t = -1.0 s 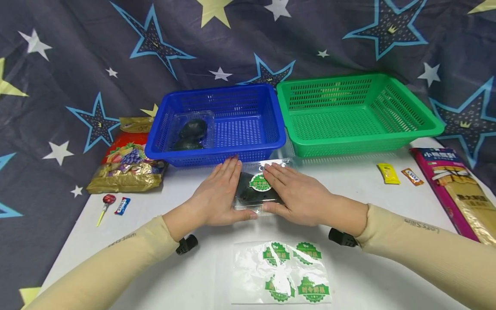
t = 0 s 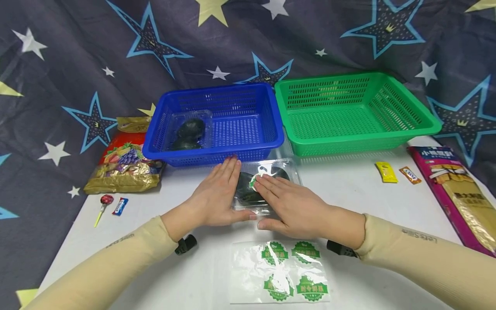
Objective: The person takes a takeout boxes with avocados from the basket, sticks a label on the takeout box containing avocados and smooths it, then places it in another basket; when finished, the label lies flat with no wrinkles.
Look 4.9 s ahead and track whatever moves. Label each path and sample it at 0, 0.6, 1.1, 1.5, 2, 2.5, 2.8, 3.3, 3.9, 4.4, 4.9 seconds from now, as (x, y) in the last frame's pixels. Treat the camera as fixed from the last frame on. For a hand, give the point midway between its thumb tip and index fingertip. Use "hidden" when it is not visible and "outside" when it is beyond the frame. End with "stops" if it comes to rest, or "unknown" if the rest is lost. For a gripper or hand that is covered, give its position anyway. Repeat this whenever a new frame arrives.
clear plastic box of avocados: (265, 185) (265, 185) (265, 185) (265, 185) (265, 185) (265, 185) (265, 185) (265, 185) (265, 185) (261, 192) (253, 193)
right hand: (263, 204) (278, 204) (285, 203) (280, 198) (261, 203) (258, 191) (254, 200) (271, 201) (307, 173) (299, 177) (293, 172)

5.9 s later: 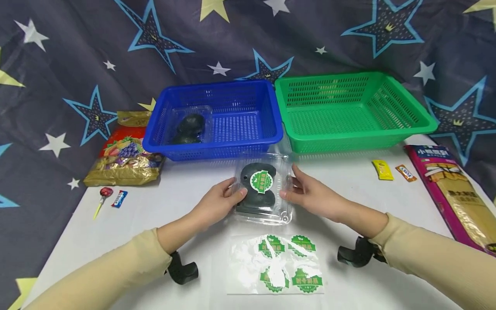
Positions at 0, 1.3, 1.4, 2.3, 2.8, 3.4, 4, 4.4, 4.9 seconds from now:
clear plastic box of avocados: (263, 187) (275, 186) (281, 187) (327, 190) (367, 107) (320, 112) (313, 117) stops
left hand: (248, 184) (260, 179) (262, 177) (298, 145) (298, 147) unknown
right hand: (296, 175) (310, 179) (314, 180) (364, 177) (410, 90) (343, 94) (339, 112) (333, 113) (327, 106)

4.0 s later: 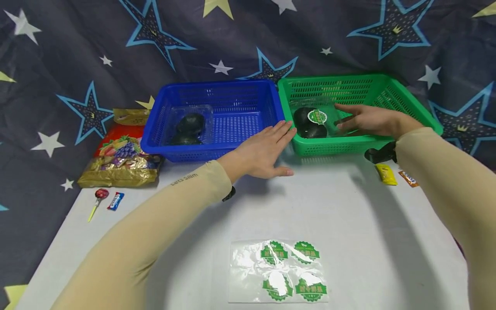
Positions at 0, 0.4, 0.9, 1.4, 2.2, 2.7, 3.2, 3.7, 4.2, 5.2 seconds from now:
clear plastic box of avocados: (190, 127) (190, 127) (190, 127) (190, 127) (190, 127) (186, 124) (187, 120) (197, 111) (256, 106) (271, 192)
right hand: (343, 115) (338, 116) (332, 108) (280, 120) (241, 119) (203, 119) (197, 112) (208, 94) (296, 94) (301, 189)

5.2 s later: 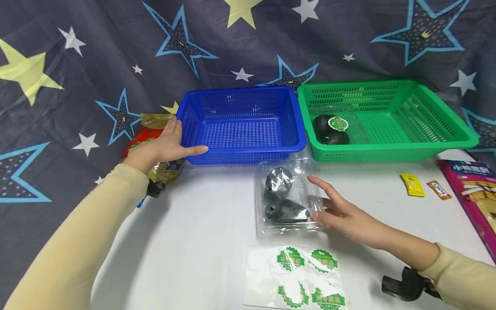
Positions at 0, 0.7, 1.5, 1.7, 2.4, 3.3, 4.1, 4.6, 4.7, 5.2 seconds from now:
left hand: (197, 133) (198, 133) (276, 191) (275, 191) (268, 193) (268, 186) (266, 179) (267, 187) (267, 187) unknown
right hand: (319, 196) (317, 191) (314, 186) (311, 182) (312, 179) (317, 189) unknown

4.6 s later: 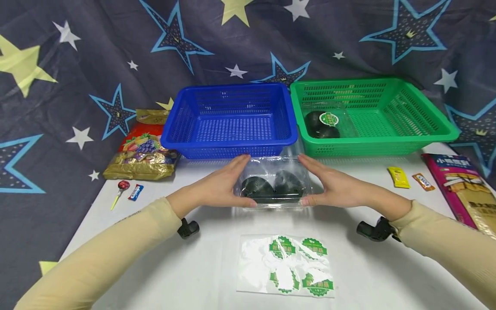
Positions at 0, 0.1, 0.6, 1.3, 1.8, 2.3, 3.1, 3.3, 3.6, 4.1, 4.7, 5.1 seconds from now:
clear plastic box of avocados: (274, 183) (273, 182) (273, 184) (273, 186) (270, 192) (263, 187) (264, 184) (270, 178) (269, 177) (274, 181) (278, 189) (279, 187)
right hand: (306, 178) (306, 177) (311, 166) (309, 173) (297, 171) (293, 175) (294, 158) (304, 156) (307, 161) (308, 166) (313, 176) (312, 177)

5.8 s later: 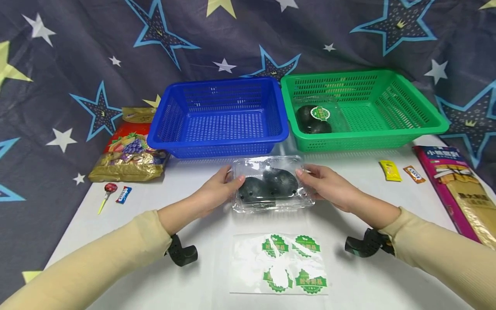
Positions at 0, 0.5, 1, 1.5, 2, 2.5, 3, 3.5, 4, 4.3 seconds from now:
left hand: (245, 170) (250, 178) (243, 183) (256, 271) (257, 282) (255, 281) (257, 271) (257, 275) (256, 275) unknown
right hand: (307, 168) (309, 170) (316, 173) (286, 244) (277, 247) (276, 249) (275, 250) (278, 251) (280, 247) (286, 244)

